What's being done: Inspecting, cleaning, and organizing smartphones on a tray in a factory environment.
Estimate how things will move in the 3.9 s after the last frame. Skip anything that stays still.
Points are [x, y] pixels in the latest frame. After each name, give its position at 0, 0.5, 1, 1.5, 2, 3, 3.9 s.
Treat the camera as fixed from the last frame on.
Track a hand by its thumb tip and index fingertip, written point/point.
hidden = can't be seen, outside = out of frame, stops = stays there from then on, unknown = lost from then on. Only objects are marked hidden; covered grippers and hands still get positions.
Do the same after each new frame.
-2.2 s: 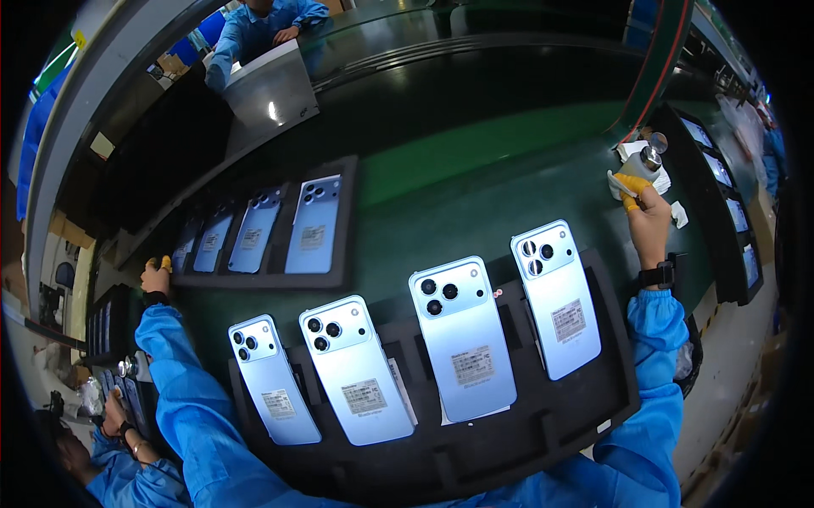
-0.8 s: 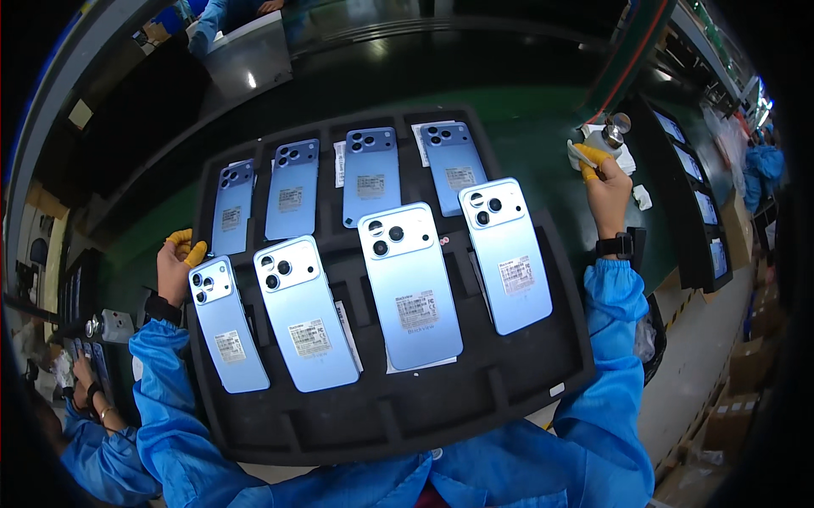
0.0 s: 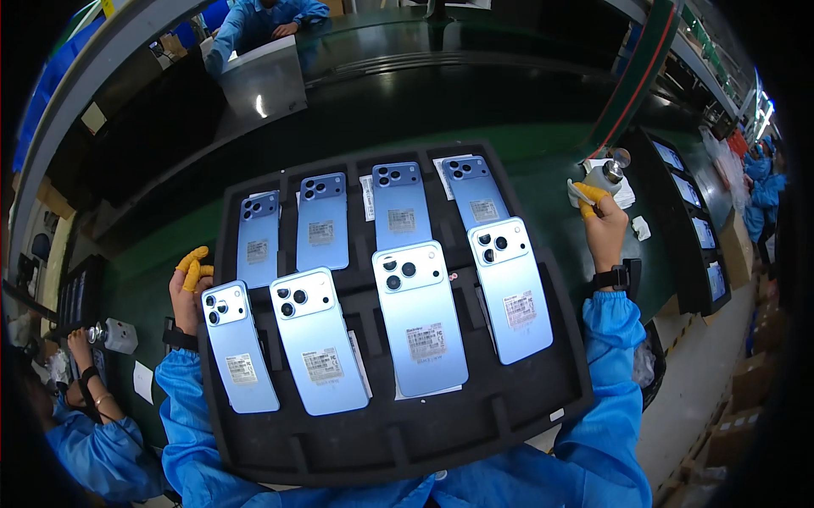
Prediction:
small white cleaning wipe: [576, 194] [557, 190] [480, 239] [490, 253] [494, 240] [475, 245] [478, 247]
left hand: [191, 265]/[198, 253] [187, 265]/[196, 250] [196, 263]/[206, 252] [194, 262]/[205, 250] [200, 261]/[210, 251] [208, 267]/[213, 253] [207, 268]/[210, 253]
right hand: [583, 203]/[584, 195] [573, 203]/[562, 186] [509, 251]/[494, 243] [515, 262]/[496, 250] [518, 251]/[496, 236] [503, 258]/[482, 243] [506, 257]/[487, 243]

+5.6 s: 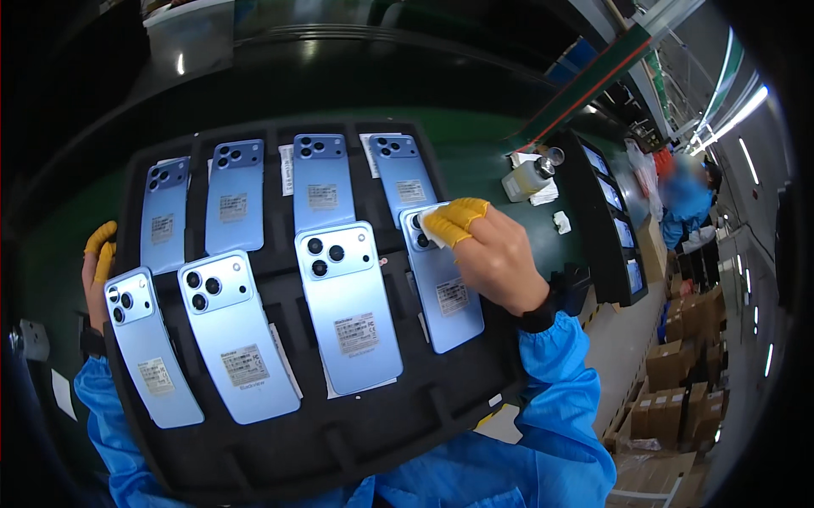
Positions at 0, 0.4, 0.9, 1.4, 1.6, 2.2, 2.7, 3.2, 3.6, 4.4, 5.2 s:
small white cleaning wipe: [431, 225] [424, 249] [421, 255] [426, 262] [425, 244] [422, 257] [420, 261] [417, 260] [426, 229] [441, 242] [431, 260]
left hand: [104, 246]/[109, 229] [99, 249]/[111, 235] [104, 246]/[113, 230] [116, 259]/[118, 238] [116, 253]/[117, 235] [115, 254]/[117, 235] [110, 250]/[113, 233] [111, 252]/[115, 234] [105, 246]/[113, 230] [102, 248]/[111, 233] [99, 251]/[110, 231]
right hand: [451, 243]/[441, 226] [448, 269]/[435, 252] [447, 274]/[427, 255] [454, 277]/[434, 261] [452, 263]/[434, 246] [454, 272]/[431, 256] [448, 277]/[429, 261] [447, 277]/[431, 264] [453, 246]/[440, 233] [470, 263]/[461, 251] [459, 275]/[443, 262]

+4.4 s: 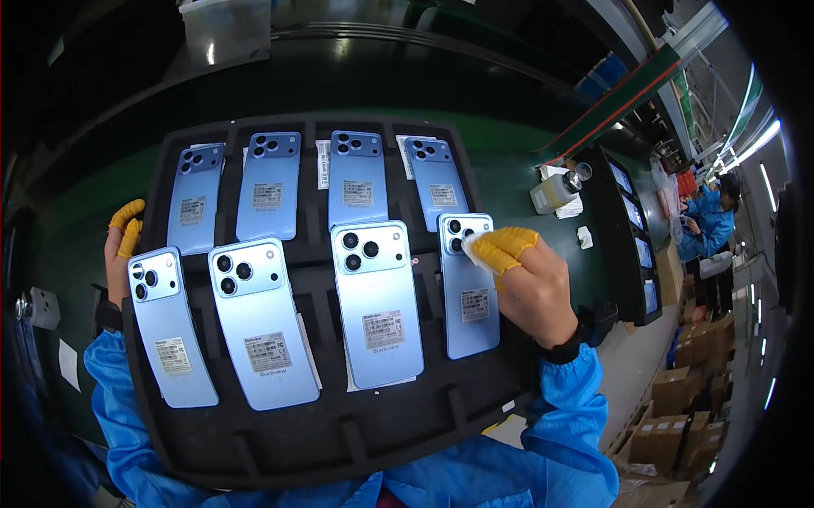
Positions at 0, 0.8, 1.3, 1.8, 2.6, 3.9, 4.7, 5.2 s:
small white cleaning wipe: [472, 246] [461, 263] [477, 256] [349, 242] [361, 252] [354, 238] [365, 267] [357, 272]
left hand: [127, 221]/[138, 208] [124, 224]/[138, 206] [131, 220]/[140, 205] [140, 221]/[148, 205] stops
right hand: [498, 269]/[490, 257] [486, 280]/[472, 266] [503, 275]/[498, 267] [386, 265]/[369, 252] [387, 269]/[373, 258] [381, 258]/[367, 244] [400, 288]/[386, 276] [387, 305]/[384, 299]

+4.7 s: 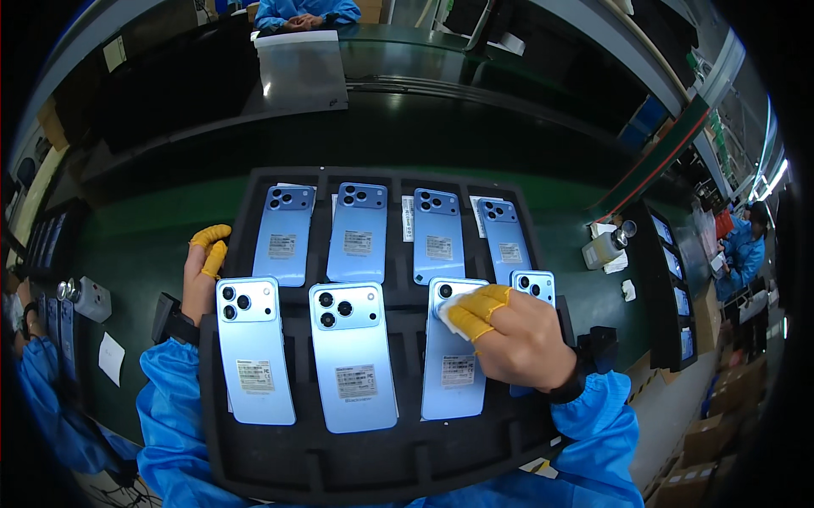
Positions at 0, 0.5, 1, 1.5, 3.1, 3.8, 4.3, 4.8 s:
small white cleaning wipe: [446, 312] [437, 316] [458, 288] [465, 313] [459, 321] [450, 312] [524, 249] [564, 266]
left hand: [218, 244]/[225, 232] [216, 245]/[222, 231] [217, 244]/[223, 230] [216, 243]/[223, 230] [144, 378]/[57, 277] [102, 261]/[69, 160] [393, 443]/[437, 412] [456, 419]/[498, 390]
right hand: [474, 332]/[465, 321] [460, 346]/[460, 340] [487, 312]/[476, 299] [499, 328]/[485, 321] [485, 332]/[471, 328] [481, 319]/[460, 314] [549, 267]/[539, 252] [588, 283]/[582, 265]

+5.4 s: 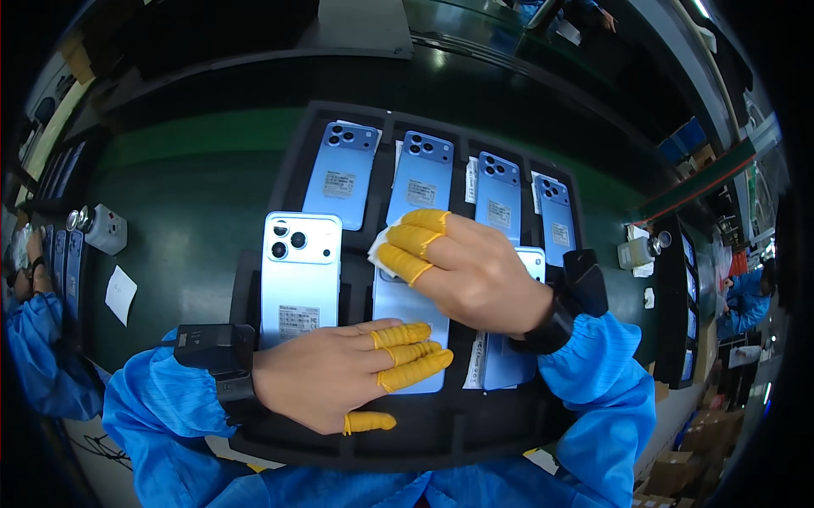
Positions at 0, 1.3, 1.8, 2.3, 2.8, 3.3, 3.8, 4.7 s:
small white cleaning wipe: [380, 250] [391, 268] [430, 275] [271, 226] [306, 245] [270, 244] [307, 257] [463, 238]
left hand: [392, 420]/[439, 359] [385, 406]/[434, 359] [338, 418]/[392, 366] [314, 402]/[339, 345] [297, 395]/[339, 346] [324, 405]/[342, 345] stops
right hand: [426, 279]/[406, 261] [428, 312]/[410, 292] [472, 299]/[452, 287] [309, 243]/[289, 234] [342, 265]/[321, 254] [320, 275]/[289, 262] [348, 270]/[323, 259] [513, 251]/[498, 247]

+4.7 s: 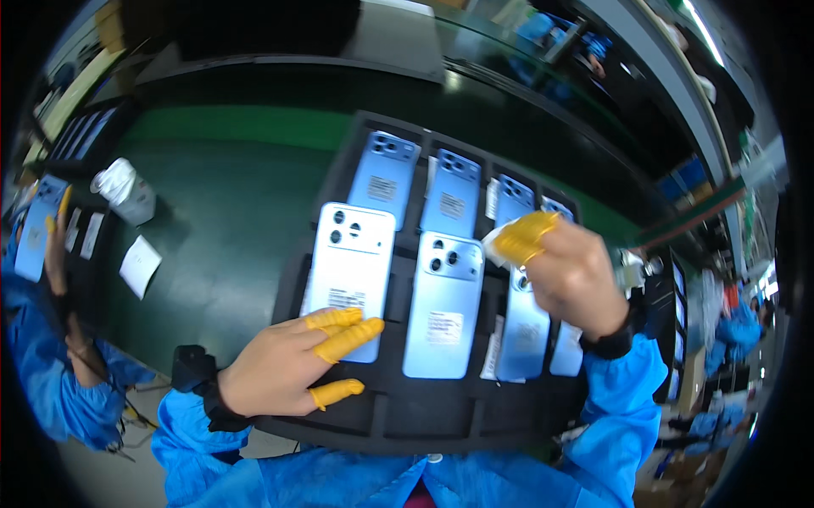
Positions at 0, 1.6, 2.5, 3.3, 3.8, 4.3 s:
small white cleaning wipe: [495, 244] hidden [601, 286] stops
light blue smartphone: [568, 340] [606, 346] [603, 384] [631, 327] [626, 317] [580, 361]
light blue smartphone: [348, 279] [319, 271] [374, 378] [225, 290] [217, 278] [264, 275]
left hand: [353, 390]/[372, 332] [371, 222]/[314, 174] [403, 422]/[393, 343] [155, 270]/[205, 239] [169, 267]/[192, 229] [184, 258]/[246, 264]
right hand: [533, 259]/[522, 254] [598, 337]/[655, 294] [577, 406]/[620, 379] [658, 323]/[629, 308] [650, 314]/[623, 300] [573, 351]/[620, 306]

